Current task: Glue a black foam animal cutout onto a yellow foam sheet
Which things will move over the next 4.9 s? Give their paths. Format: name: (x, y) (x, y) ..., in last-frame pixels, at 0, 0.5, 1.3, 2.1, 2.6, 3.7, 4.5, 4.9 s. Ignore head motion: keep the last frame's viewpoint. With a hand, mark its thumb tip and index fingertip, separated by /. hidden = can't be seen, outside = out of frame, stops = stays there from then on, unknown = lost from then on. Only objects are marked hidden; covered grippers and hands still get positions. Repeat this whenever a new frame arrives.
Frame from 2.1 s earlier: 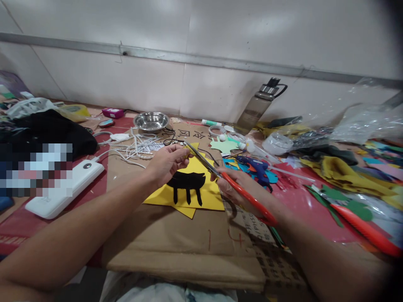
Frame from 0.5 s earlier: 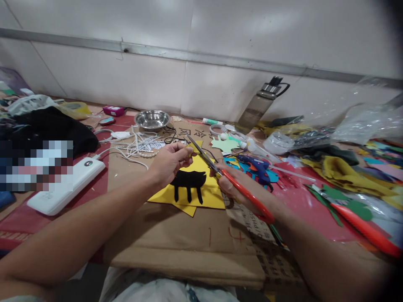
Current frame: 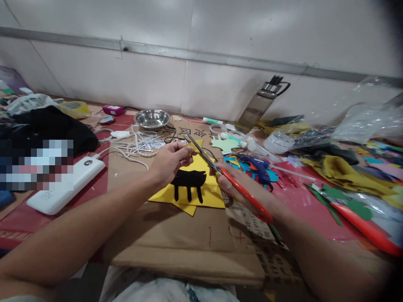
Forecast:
large scissors with red and yellow handles: (227, 176) (227, 176) (226, 176) (226, 176) (225, 176) (217, 166) (215, 167) (214, 166)
small black foam triangle: (193, 153) (193, 152) (193, 153) (193, 153) (194, 153) (193, 161) stops
left hand: (195, 148)/(188, 152) (196, 149)/(190, 153) (197, 149)/(192, 154) (195, 151)/(192, 156) (197, 152)/(193, 157) (193, 157)/(193, 156) (190, 161)/(191, 157) (191, 160)/(191, 156)
right hand: (215, 177)/(210, 178) (213, 176)/(209, 176) (215, 178)/(212, 180) (214, 179)/(214, 183) (213, 179)/(215, 183) (200, 164)/(213, 176) (195, 161)/(206, 177) (195, 163)/(206, 178)

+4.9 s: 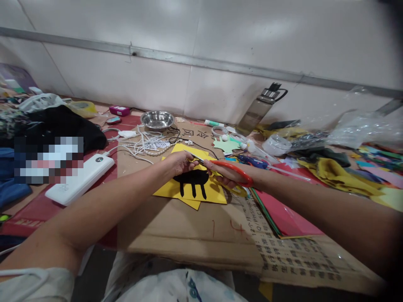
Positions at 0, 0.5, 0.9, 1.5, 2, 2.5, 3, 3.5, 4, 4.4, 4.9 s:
large scissors with red and yellow handles: (218, 164) (222, 166) (217, 170) (221, 172) (219, 170) (219, 170) (225, 166) (223, 167) (226, 169) (231, 165) (254, 180)
small black foam triangle: (195, 161) (196, 160) (194, 162) (192, 162) (190, 158) (188, 157) (187, 155) (186, 155) (185, 155) (181, 145) (190, 150)
left hand: (195, 159)/(195, 155) (197, 157)/(198, 152) (193, 160)/(196, 159) (192, 162)/(193, 164) (190, 159)/(190, 160) (188, 159)/(187, 160) (188, 156)/(187, 156) (187, 155)/(187, 156) (185, 158)/(185, 159) (187, 155)/(186, 149) (193, 152)/(194, 149)
right hand: (200, 161)/(210, 175) (201, 158)/(212, 174) (200, 162)/(211, 177) (200, 164)/(208, 177) (200, 158)/(205, 175) (198, 159)/(206, 174) (200, 152)/(205, 172) (198, 154)/(204, 172) (201, 152)/(207, 173) (206, 148)/(210, 168) (221, 154)/(214, 175)

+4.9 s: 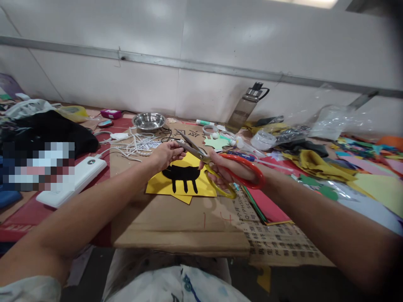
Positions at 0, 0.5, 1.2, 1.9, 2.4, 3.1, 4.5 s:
large scissors with red and yellow handles: (217, 163) (294, 179) (302, 183) stops
blue hot glue gun: (241, 155) (241, 155) (241, 155) (248, 160) (241, 153) (221, 135) (220, 139)
small black foam triangle: (181, 148) (187, 149) (188, 150) (189, 152) (188, 151) (186, 150) (189, 152)
right hand: (207, 150)/(203, 170) (281, 181)/(291, 178) (301, 184)/(308, 183) (251, 163)/(255, 170) unknown

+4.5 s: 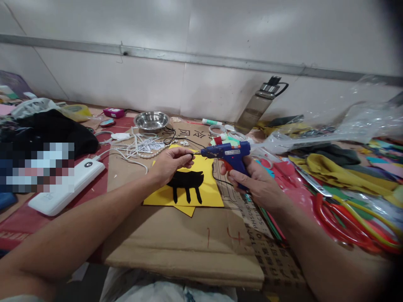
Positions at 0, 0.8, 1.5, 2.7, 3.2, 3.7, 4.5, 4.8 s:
small black foam triangle: (192, 157) (192, 158) (192, 159) (193, 159) (191, 162) (193, 162) (190, 164) (191, 165)
left hand: (193, 156)/(193, 154) (194, 157)/(193, 156) (194, 157)/(192, 157) (194, 157)/(193, 157) (193, 158)/(189, 158) (193, 161)/(192, 157) (185, 165)/(188, 165) (187, 163)/(186, 154)
right hand: (228, 170)/(225, 164) (228, 170)/(226, 165) (227, 171)/(226, 166) (230, 171)/(229, 164) (232, 171)/(233, 163) (235, 169)/(235, 162) (230, 170)/(232, 163) (231, 169)/(232, 163)

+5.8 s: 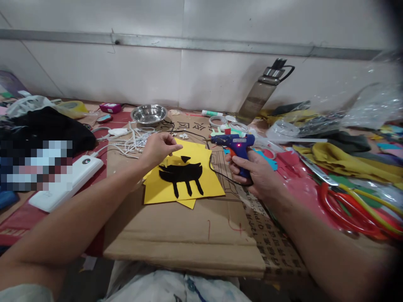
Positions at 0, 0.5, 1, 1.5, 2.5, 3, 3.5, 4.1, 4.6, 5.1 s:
left hand: (182, 147)/(174, 148) (175, 143)/(174, 143) (182, 161)/(188, 158) (184, 159)/(186, 158) (182, 162)/(182, 162) (183, 163)/(182, 163) (187, 155)/(179, 164) (183, 162)/(183, 161) (178, 160)/(179, 165) (178, 159)/(177, 164)

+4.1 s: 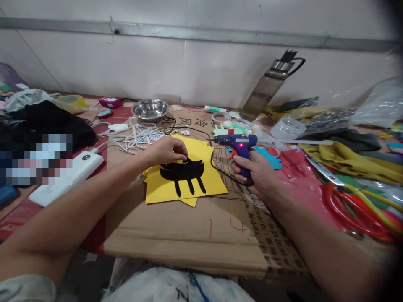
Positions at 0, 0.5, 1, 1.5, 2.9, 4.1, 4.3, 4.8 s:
blue hot glue gun: (240, 145) (240, 144) (240, 144) (239, 145) (237, 147) (235, 148) (233, 148) (227, 152)
right hand: (231, 157)/(234, 153) (231, 156)/(235, 153) (230, 157)/(235, 153) (229, 157)/(233, 154) (227, 158)/(232, 155) (226, 159)/(230, 156) (225, 160)/(229, 156) (222, 161)/(224, 159)

